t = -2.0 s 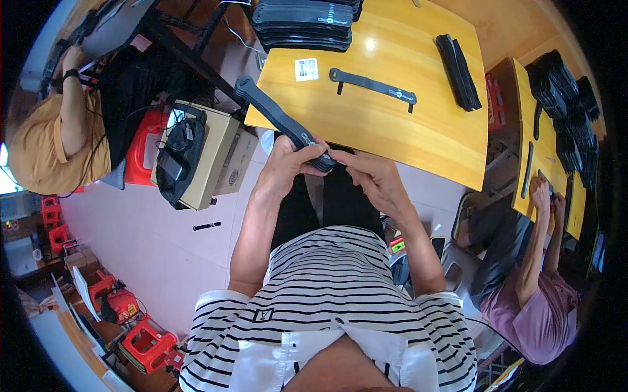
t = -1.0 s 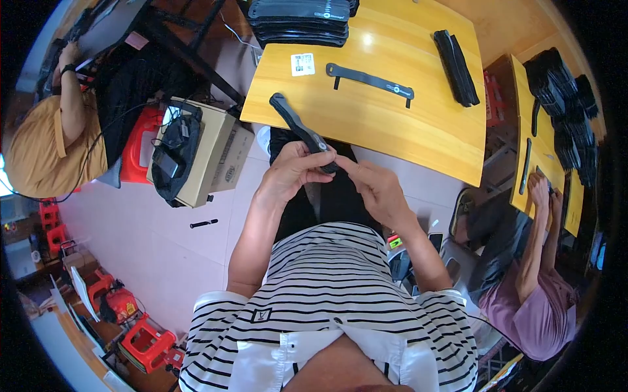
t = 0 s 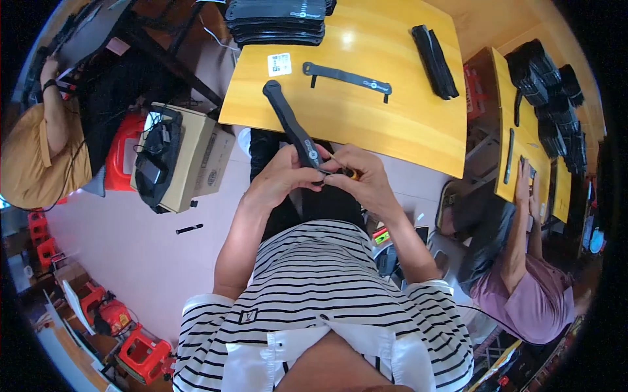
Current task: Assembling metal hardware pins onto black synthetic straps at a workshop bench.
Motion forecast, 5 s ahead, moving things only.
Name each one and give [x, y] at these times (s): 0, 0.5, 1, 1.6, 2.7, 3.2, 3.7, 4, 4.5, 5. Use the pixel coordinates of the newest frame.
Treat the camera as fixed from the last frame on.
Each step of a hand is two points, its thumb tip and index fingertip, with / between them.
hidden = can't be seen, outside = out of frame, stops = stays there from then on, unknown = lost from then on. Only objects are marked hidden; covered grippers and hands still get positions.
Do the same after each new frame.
bundle of black straps: [292, 125] [316, 143] [305, 114] [265, 203] [267, 102] [253, 102] [250, 97] stops
black strap with white logo: hidden [341, 159] [422, 146] [517, 134] [414, 140] [396, 141] [379, 154] [344, 174] [349, 136] [346, 85]
orange-handled awl: [346, 171] [362, 148] [355, 188] [508, 188] [469, 190] [449, 175] [429, 177] [413, 164] [419, 150] [406, 98]
left hand: [323, 173]/[325, 154] [339, 184]/[341, 173] [329, 164]/[326, 155] [245, 228]/[245, 220] [268, 118]/[269, 120] [257, 121]/[248, 120] [301, 119]/[291, 92] [330, 176]/[334, 163] [307, 131]/[307, 132] [307, 72]/[306, 74]
right hand: [330, 177]/[328, 168] [349, 150]/[347, 150] [340, 160]/[345, 177] [542, 158]/[535, 181] [453, 194]/[461, 193] [429, 181]/[439, 180] [411, 181]/[416, 178] [395, 173]/[397, 169] [404, 145]/[401, 144] [392, 96]/[394, 100]

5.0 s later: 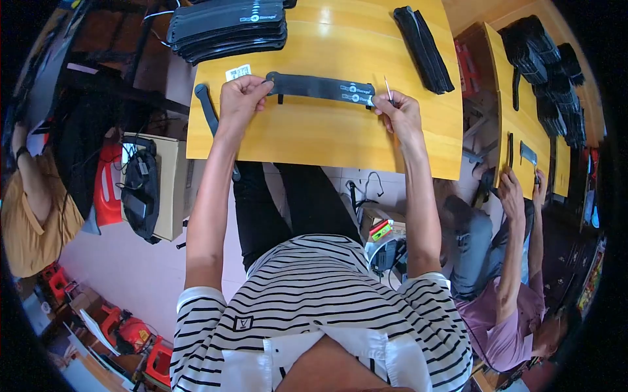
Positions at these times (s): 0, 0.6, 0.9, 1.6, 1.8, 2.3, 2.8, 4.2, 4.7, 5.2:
orange-handled awl: [391, 99] [392, 97] [392, 100] [394, 99] [394, 98] [392, 99] [393, 98] [411, 124] [410, 123] [406, 122]
left hand: [271, 84]/[271, 86] [273, 82]/[270, 84] [272, 84]/[268, 85] [274, 86]/[269, 86] [273, 87]/[268, 87] [271, 87]/[266, 87] [274, 84]/[268, 85] [244, 302]/[318, 228] outside outside
right hand: [374, 98]/[376, 102] [374, 96]/[375, 103] [374, 98]/[375, 105] [375, 98]/[377, 105] [376, 98]/[378, 105] [374, 98]/[376, 105] [375, 97]/[378, 104] [409, 125]/[412, 130] stops

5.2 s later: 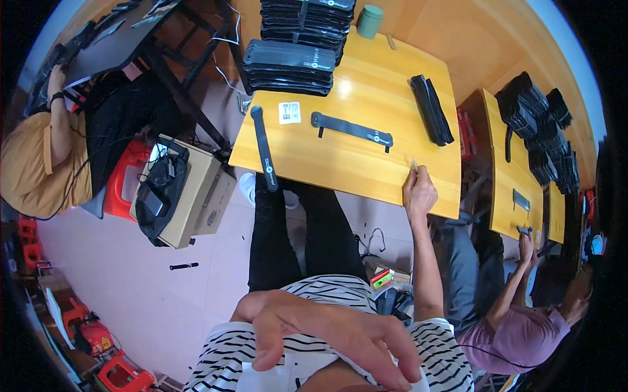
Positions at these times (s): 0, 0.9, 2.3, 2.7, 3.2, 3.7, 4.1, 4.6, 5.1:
bundle of black straps: [264, 148] [264, 148] [256, 198] [296, 189] [269, 187] [269, 186] [266, 188] [265, 195] [271, 193]
orange-handled awl: [415, 169] hidden hidden [344, 250] [333, 219] [335, 225] [337, 227] [335, 225] [339, 232]
left hand: [241, 366]/[399, 390] [258, 379]/outside [274, 197]/[267, 198] [313, 203]/[318, 201] [299, 198]/[303, 192] [305, 200]/[305, 192] [308, 203]/[307, 193] [314, 207]/[310, 197] [314, 212]/[313, 202]

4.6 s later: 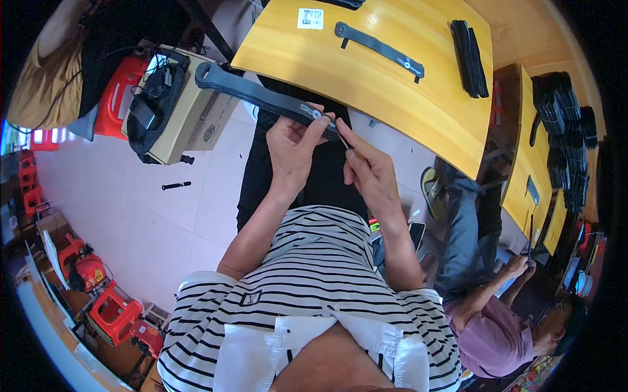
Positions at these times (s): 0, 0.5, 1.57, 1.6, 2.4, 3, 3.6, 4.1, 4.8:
bundle of black straps: [268, 99] [276, 98] [274, 107] [273, 111] [289, 99] [302, 95] [323, 117] [365, 144] [355, 141]
black strap with white logo: hidden hidden hidden hidden hidden hidden hidden [372, 176] [360, 170]
orange-handled awl: [347, 147] [350, 156] [350, 155] [349, 152] [340, 151] [342, 153] [359, 177] [398, 159] [392, 172]
left hand: [325, 120]/[322, 107] [325, 126]/[325, 115] [331, 135]/[329, 122] [332, 137]/[330, 124] [328, 132]/[326, 135] [330, 145]/[331, 156] [329, 175]/[324, 194] [345, 194]/[331, 217] [355, 188]/[362, 180]
right hand: [351, 155]/[342, 124] [352, 159]/[343, 128] [351, 159]/[344, 137] [351, 158]/[344, 136] [345, 159]/[336, 133] [349, 160]/[335, 140] [332, 187]/[341, 177] [379, 172]/[385, 180] [372, 159]/[373, 162]

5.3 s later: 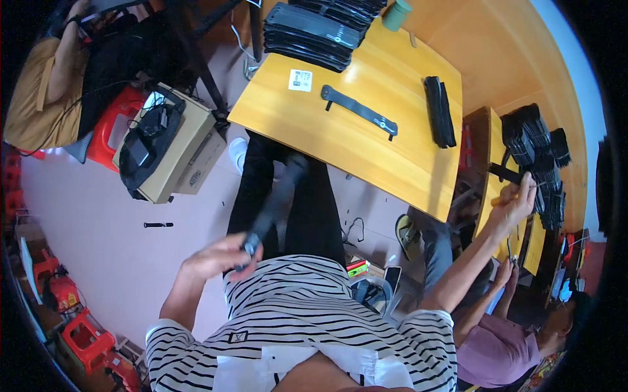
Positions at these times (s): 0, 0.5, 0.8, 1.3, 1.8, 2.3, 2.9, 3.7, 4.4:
bundle of black straps: [274, 209] [272, 111] [275, 105] [270, 100] stops
black strap with white logo: [505, 173] [466, 201] [456, 206] [375, 187] [346, 182] [356, 129] [358, 118] stops
orange-handled awl: [510, 197] [509, 222] [484, 228] [440, 229] [404, 213] [411, 156] [406, 143] stops
left hand: [248, 255]/[258, 256] [270, 127]/[272, 124] [274, 129]/[264, 127] [352, 208]/[360, 205] [337, 166]/[346, 166] [322, 104]/[325, 105] [325, 99]/[320, 97] stops
right hand: [529, 173]/[524, 184] [506, 206]/[504, 206] [489, 211]/[490, 212] [423, 230]/[427, 221] [387, 207]/[386, 204] [398, 152]/[396, 155] [393, 140]/[394, 145] stops

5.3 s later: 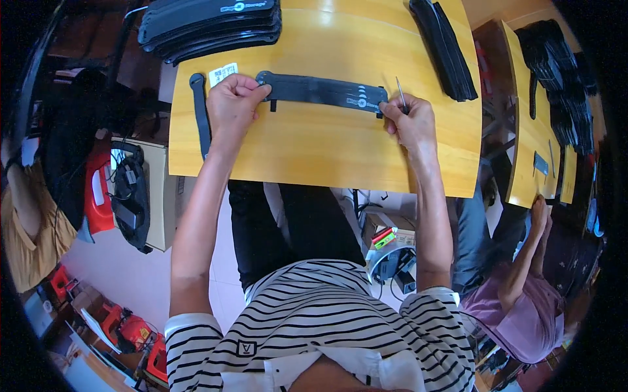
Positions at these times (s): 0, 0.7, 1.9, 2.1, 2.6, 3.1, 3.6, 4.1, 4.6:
bundle of black straps: [202, 120] [202, 120] [202, 120] [202, 120] [208, 118] [226, 174] [257, 189] [232, 202] [225, 207]
orange-handled awl: [404, 106] [400, 90] [364, 117] [365, 117] [406, 102] [391, 149] [368, 207] [339, 266] [317, 258]
left hand: [268, 87]/[258, 88] [256, 75]/[251, 77] [338, 126]/[318, 80] [305, 113]/[274, 70] [226, 133]/[194, 123] [226, 181]/[236, 174] [254, 204]/[270, 196] [267, 228]/[268, 210] [269, 238]/[265, 213]
right hand: [383, 104]/[388, 117] [380, 95]/[387, 99] [365, 122]/[370, 99] [366, 122]/[371, 99] [407, 106]/[411, 93] [360, 188]/[358, 180] [295, 245]/[298, 228] [328, 242]/[311, 225] [320, 261]/[311, 226]

